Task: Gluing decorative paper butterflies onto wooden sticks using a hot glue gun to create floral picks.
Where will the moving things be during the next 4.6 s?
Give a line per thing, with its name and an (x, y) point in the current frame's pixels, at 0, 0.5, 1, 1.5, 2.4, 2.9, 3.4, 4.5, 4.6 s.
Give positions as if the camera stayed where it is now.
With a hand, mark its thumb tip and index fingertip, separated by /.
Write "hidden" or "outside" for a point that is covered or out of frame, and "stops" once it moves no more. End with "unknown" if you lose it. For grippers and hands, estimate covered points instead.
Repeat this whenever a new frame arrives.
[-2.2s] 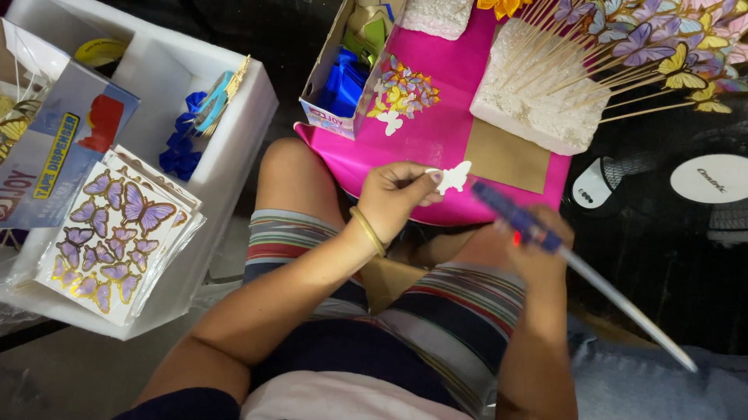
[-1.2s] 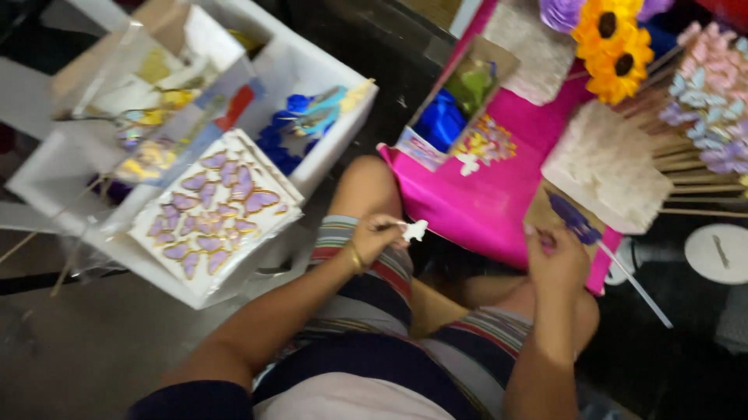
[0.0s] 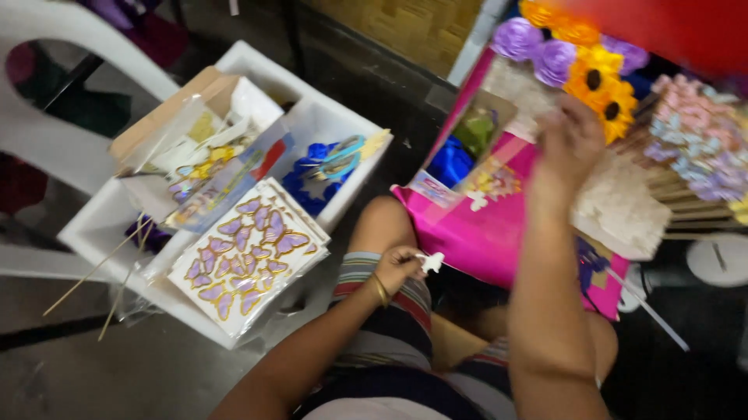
light blue paper butterfly: (432, 262) (467, 255) (560, 300) (557, 300) (665, 312) outside outside (698, 197) (696, 195)
wooden stick: hidden (513, 382) (543, 359) (540, 358) (591, 336) outside (700, 230) (653, 206) (651, 205)
left hand: (423, 261)/(424, 257) (458, 257)/(465, 249) (548, 298)/(560, 286) (544, 299)/(556, 290) (536, 367)/(535, 368) (432, 298)/(429, 294) (403, 281)/(408, 256) stops
right hand: (544, 120)/(546, 109) (511, 387)/(504, 381) (539, 360)/(532, 348) (537, 356)/(529, 345) (572, 354)/(564, 337) outside/(747, 310) (660, 242)/(655, 240) (621, 216)/(617, 213) (617, 215)/(614, 212)

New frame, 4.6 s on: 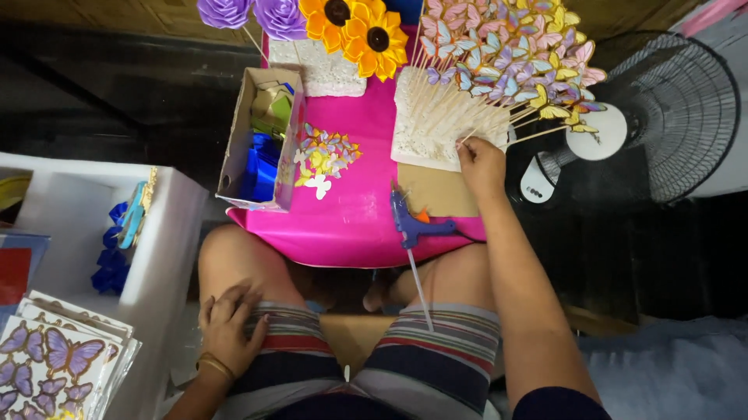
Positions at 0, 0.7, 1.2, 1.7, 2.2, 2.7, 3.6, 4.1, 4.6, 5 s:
blue hot glue gun: (409, 222) (387, 238) (470, 215) (668, 303) (363, 353) (366, 364) (401, 315) (524, 184) (422, 204) (429, 200)
pink paper butterfly: (319, 186) (319, 186) (319, 186) (334, 187) (327, 253) (319, 289) (329, 274) (285, 291) (263, 307) (261, 304)
left hand: (265, 320)/(260, 292) (274, 311)/(262, 291) (333, 201)/(326, 183) (322, 192)/(322, 173) (324, 247)/(329, 240) (317, 284)/(332, 268) (323, 270)/(339, 255) (279, 282)/(291, 272) (260, 296)/(258, 286) (257, 295)/(257, 284)
right hand: (460, 146)/(458, 143) (429, 239)/(423, 201) (486, 224)/(498, 198) (650, 263)/(654, 251) (409, 310)/(424, 284) (406, 317)/(425, 306) (419, 305)/(443, 292) (516, 183)/(529, 175) (410, 207)/(436, 196) (428, 213)/(448, 207)

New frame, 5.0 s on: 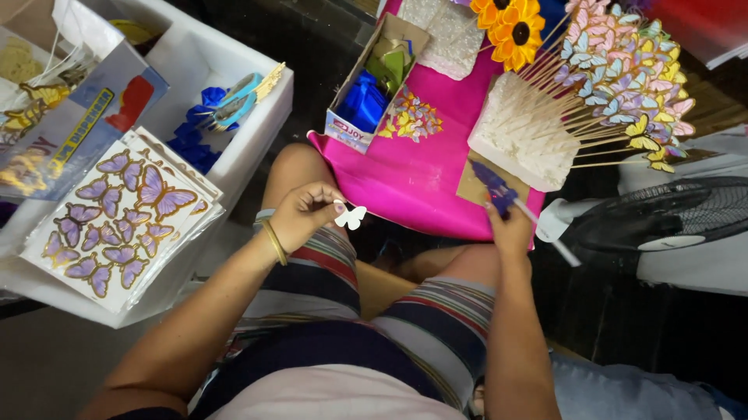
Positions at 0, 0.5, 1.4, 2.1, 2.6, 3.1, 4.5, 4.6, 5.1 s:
blue hot glue gun: (497, 189) (509, 193) stops
pink paper butterfly: (349, 216) (344, 217) (351, 207) (340, 209) (342, 202) (404, 197) (474, 251) (474, 250) (534, 217)
wooden stick: hidden hidden hidden (254, 81) (360, 105) (428, 312) (455, 301) (455, 298) (473, 255)
left hand: (344, 208)/(343, 200) (338, 212)/(339, 201) (349, 207)/(351, 194) (345, 211)/(347, 200) (333, 203)/(335, 195) (386, 195)/(393, 178) (445, 243)/(461, 220) (447, 242)/(461, 219) (449, 282)/(454, 270)
right hand: (485, 202)/(502, 204) (495, 211)/(515, 211) (278, 92)/(288, 82) (274, 64)/(268, 56) (395, 59)/(399, 49) (427, 310)/(416, 301) (451, 287)/(443, 281) (451, 286)/(443, 279) (483, 252)/(479, 241)

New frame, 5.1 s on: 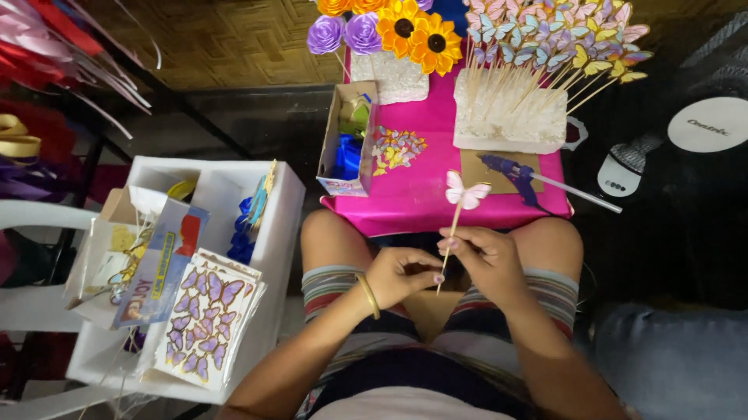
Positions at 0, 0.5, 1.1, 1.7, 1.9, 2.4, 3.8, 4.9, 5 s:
blue hot glue gun: (512, 174) (512, 174) (512, 174) (512, 174) (512, 174) (512, 174) (512, 179) (646, 232) (534, 239)
pink paper butterfly: (465, 191) (405, 129) (428, 89) (432, 86) (435, 81) (450, 73) (450, 73) hidden hidden
small pink paper butterfly: hidden hidden hidden hidden hidden hidden (385, 151) (402, 214) (399, 219)
wooden stick: (449, 245) (427, 154) (443, 112) (444, 110) (446, 107) hidden hidden hidden hidden
left hand: (444, 278)/(445, 265) (445, 164)/(445, 165) (457, 124)/(457, 122) (457, 128)/(458, 127) (459, 127)/(459, 126) (427, 154)/(420, 146) (396, 167)/(399, 172) (391, 217)/(396, 204) (390, 220)/(392, 205)
right hand: (448, 239)/(441, 231) (457, 215)/(458, 207) (453, 223)/(449, 219) (450, 224)/(449, 220) (449, 224)/(449, 219) (454, 219)/(454, 218) (537, 203)/(551, 201) (652, 247)/(652, 232) (519, 258)/(540, 236)

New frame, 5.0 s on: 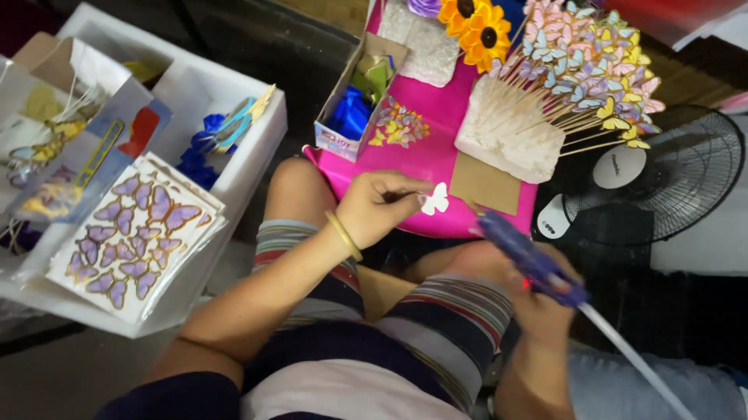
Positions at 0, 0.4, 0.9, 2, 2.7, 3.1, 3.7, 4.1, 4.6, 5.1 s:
blue hot glue gun: (528, 257) (506, 254) (502, 252) (510, 181) (490, 184) (495, 186) (495, 192) stops
small pink paper butterfly: (435, 199) (428, 204) (431, 203) (372, 200) (350, 208) (341, 209) (347, 209) stops
wooden stick: hidden hidden hidden hidden hidden hidden hidden hidden (249, 111) (303, 70)
left hand: (425, 197)/(433, 183) (418, 202)/(429, 190) (419, 202)/(431, 189) (362, 203)/(370, 185) (343, 212)/(348, 194) (335, 213)/(339, 196) (337, 212)/(340, 195) (346, 209)/(349, 197) (350, 210)/(351, 199) (343, 210)/(343, 195)
right hand: (507, 270)/(531, 255) (479, 264)/(495, 257) (478, 261)/(492, 258) (499, 190)/(513, 188) (482, 196)/(496, 188) (486, 199)/(499, 192) (479, 224)/(489, 224) (320, 142)/(320, 133) (269, 89)/(268, 85) (368, 35)/(362, 29)

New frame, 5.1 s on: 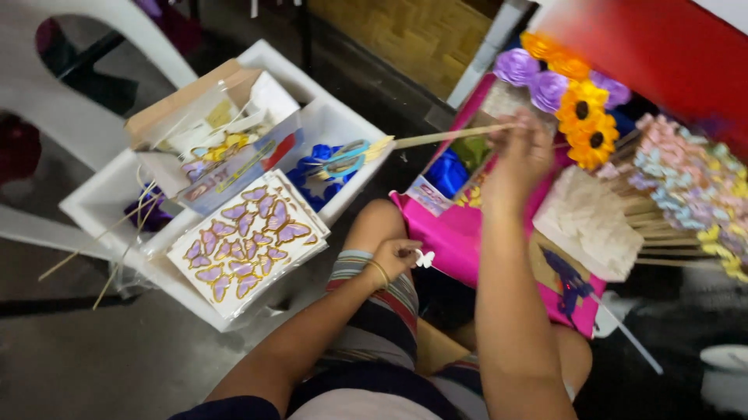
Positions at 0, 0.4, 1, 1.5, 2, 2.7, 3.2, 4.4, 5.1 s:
small pink paper butterfly: (424, 258) (444, 244) (546, 301) (557, 310) (556, 308) (599, 298) (693, 231) (622, 187) hidden
wooden stick: (450, 135) (507, 399) (534, 362) (534, 361) (535, 360) (542, 324) (640, 234) (594, 204) hidden
left hand: (419, 254)/(423, 241) (436, 245)/(441, 232) (533, 299)/(548, 282) (544, 309)/(560, 294) (548, 310)/(560, 290) (499, 356)/(501, 354) (408, 278)/(409, 270) (413, 268)/(413, 265) (410, 268)/(415, 259)
right hand: (521, 123)/(515, 116) (524, 379)/(506, 352) (529, 347)/(519, 337) (531, 346)/(519, 337) (534, 345)/(521, 336) (524, 339)/(515, 325) (602, 237)/(598, 247) (575, 213)/(575, 216) (572, 221)/(578, 222)

